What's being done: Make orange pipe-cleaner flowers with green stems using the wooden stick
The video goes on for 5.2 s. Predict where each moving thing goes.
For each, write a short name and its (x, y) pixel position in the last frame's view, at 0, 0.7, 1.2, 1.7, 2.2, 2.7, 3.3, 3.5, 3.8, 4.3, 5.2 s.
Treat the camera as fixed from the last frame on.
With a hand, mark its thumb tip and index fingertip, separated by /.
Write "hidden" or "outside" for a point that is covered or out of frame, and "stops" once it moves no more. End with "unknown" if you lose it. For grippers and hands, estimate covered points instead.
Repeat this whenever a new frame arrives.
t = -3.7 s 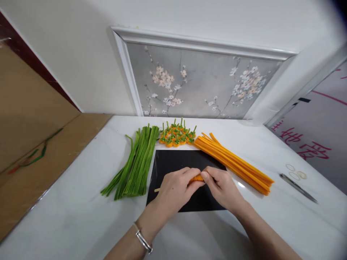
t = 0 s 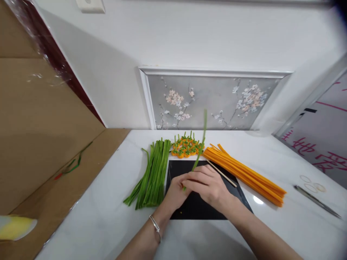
green pipe cleaner: (202, 148) (240, 181) (239, 182) (238, 182) (237, 181) (234, 181) (227, 180) (225, 180) (219, 181) (219, 179) (215, 182)
right hand: (190, 185)/(183, 185) (218, 177)/(209, 178) (218, 178)/(210, 179) (217, 182)/(208, 178) (220, 178)/(213, 175) (218, 181)/(210, 176) (217, 180)/(213, 177) (219, 178)/(214, 178) (216, 180)/(211, 181) (220, 179)/(213, 172) (217, 180)/(211, 182)

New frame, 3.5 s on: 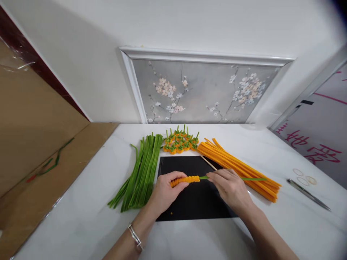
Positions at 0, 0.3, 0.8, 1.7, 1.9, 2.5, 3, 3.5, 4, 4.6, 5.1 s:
coiled orange pipe cleaner: (184, 180) (187, 181) (187, 178) (188, 181) (187, 180) (190, 181) (192, 179) (189, 183) (187, 181) (193, 176) (194, 177)
green pipe cleaner: (218, 178) (211, 180) (211, 178) (207, 181) (208, 179) (209, 178) (211, 178) (208, 181) (207, 180) (213, 175) (214, 176)
left hand: (187, 182)/(187, 178) (188, 184)/(189, 181) (185, 180)/(187, 176) (187, 183)/(190, 181) (187, 183)/(189, 177) (186, 182)/(189, 179) (187, 182)/(188, 179) (189, 186)/(192, 183) (189, 184)/(190, 181) (185, 180)/(186, 175) (185, 182)/(187, 176)
right hand: (211, 177)/(206, 176) (208, 179)/(203, 180) (212, 178)/(205, 171) (209, 180)/(203, 181) (211, 179)/(206, 177) (213, 177)/(208, 178) (216, 177)/(210, 177) (214, 180)/(206, 181) (212, 179)/(207, 178) (218, 176)/(212, 175) (219, 177)/(211, 176)

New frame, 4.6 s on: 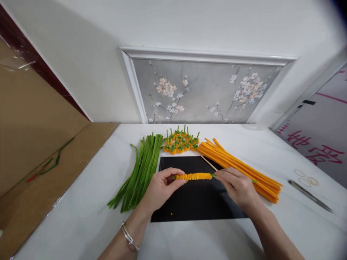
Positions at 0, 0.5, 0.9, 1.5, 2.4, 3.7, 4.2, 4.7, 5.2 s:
coiled orange pipe cleaner: (194, 176) (195, 177) (191, 188) (194, 189) (192, 186) (185, 176) (187, 174) (189, 173) (189, 171)
green pipe cleaner: (213, 176) (214, 176) (206, 184) (203, 188) (208, 181) (198, 185) (203, 179) (202, 184) (205, 167)
left hand: (185, 181)/(186, 175) (185, 183)/(187, 177) (189, 191)/(193, 190) (192, 193)/(191, 195) (172, 165)/(186, 172) (183, 173)/(185, 173) (185, 182)/(190, 168) (192, 185)/(188, 163) (192, 189)/(191, 169)
right hand: (219, 176)/(213, 176) (219, 177)/(212, 176) (214, 182)/(206, 183) (208, 184)/(199, 187) (213, 181)/(207, 183) (209, 191)/(198, 195) (210, 187)/(198, 187) (201, 193)/(195, 195) (212, 189)/(205, 189)

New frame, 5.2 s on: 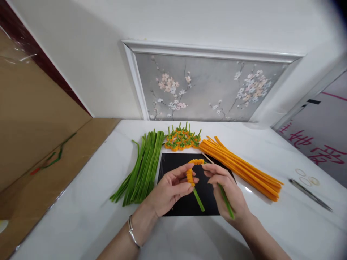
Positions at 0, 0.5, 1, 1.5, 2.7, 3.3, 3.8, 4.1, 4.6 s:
coiled orange pipe cleaner: (190, 168) (190, 167) (191, 163) (193, 169) (189, 162) (190, 170) (196, 175) (193, 182) (192, 186)
green pipe cleaner: (207, 164) (204, 173) (208, 169) (212, 169) (208, 164) (201, 176) (202, 176) (200, 192) (200, 197)
left hand: (193, 185)/(192, 166) (196, 187)/(199, 170) (189, 172)/(190, 164) (200, 186)/(197, 188) (196, 176)/(197, 174) (196, 180)/(194, 174) (190, 181)/(190, 161) (194, 185)/(198, 182) (196, 188)/(201, 187)
right hand: (213, 185)/(207, 185) (206, 184)/(201, 186) (202, 187)/(199, 192) (205, 189)/(199, 193) (203, 182)/(198, 185) (204, 188)/(200, 192) (209, 184)/(209, 187) (209, 187)/(209, 190) (207, 188)/(206, 188)

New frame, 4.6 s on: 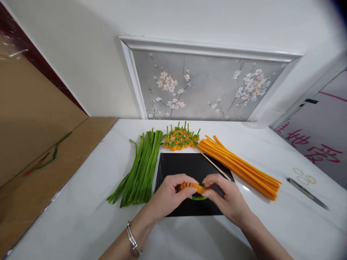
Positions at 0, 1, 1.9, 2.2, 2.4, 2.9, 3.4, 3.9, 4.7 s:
coiled orange pipe cleaner: (191, 186) (195, 177) (193, 177) (193, 180) (192, 181) (192, 178) (191, 179) (192, 183) (191, 177)
green pipe cleaner: (199, 198) (205, 192) (197, 198) (199, 192) (199, 190) (198, 186) (198, 187) (198, 190) (200, 187)
left hand: (196, 188)/(200, 188) (198, 185)/(195, 173) (190, 176)/(191, 173) (192, 182)/(194, 178) (190, 183)/(196, 177) (190, 180)/(194, 177) (189, 181)/(196, 179) (193, 186)/(197, 184) (193, 180)/(194, 177)
right hand: (206, 188)/(205, 188) (215, 184)/(214, 180) (207, 184)/(206, 185) (208, 180)/(209, 182) (208, 180)/(210, 178) (210, 179)/(206, 184) (212, 182)/(204, 180) (213, 187)/(201, 187) (214, 183)/(205, 181)

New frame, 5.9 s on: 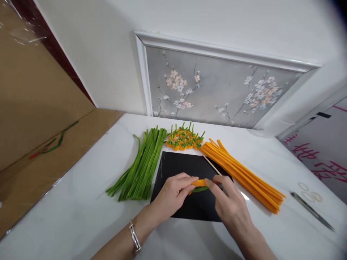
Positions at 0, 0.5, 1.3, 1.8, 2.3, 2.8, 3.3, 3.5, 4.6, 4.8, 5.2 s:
coiled orange pipe cleaner: (196, 183) (195, 183) (193, 181) (192, 183) (192, 184) (189, 181) (194, 192) (194, 194) (199, 189) (197, 189) (193, 179)
green pipe cleaner: (200, 189) (202, 187) (201, 191) (201, 193) (199, 193) (191, 203) (190, 216) (189, 219) (193, 208) (191, 207) (188, 192)
left hand: (194, 184)/(203, 182) (194, 185)/(195, 188) (196, 186)/(194, 179) (197, 186)/(196, 183) (195, 187)/(196, 186) (195, 183)/(194, 179) (199, 198)/(199, 188) (200, 201)/(200, 191) (200, 184)/(200, 188) (201, 184)/(199, 189) (195, 176)/(192, 178)
right hand: (220, 187)/(205, 182) (222, 187)/(206, 181) (212, 186)/(204, 185) (210, 189)/(201, 186) (209, 189)/(201, 185) (206, 188)/(198, 183) (196, 191)/(199, 196) (195, 192)/(199, 197) (201, 184)/(201, 190) (198, 182)/(199, 189) (205, 171)/(204, 176)

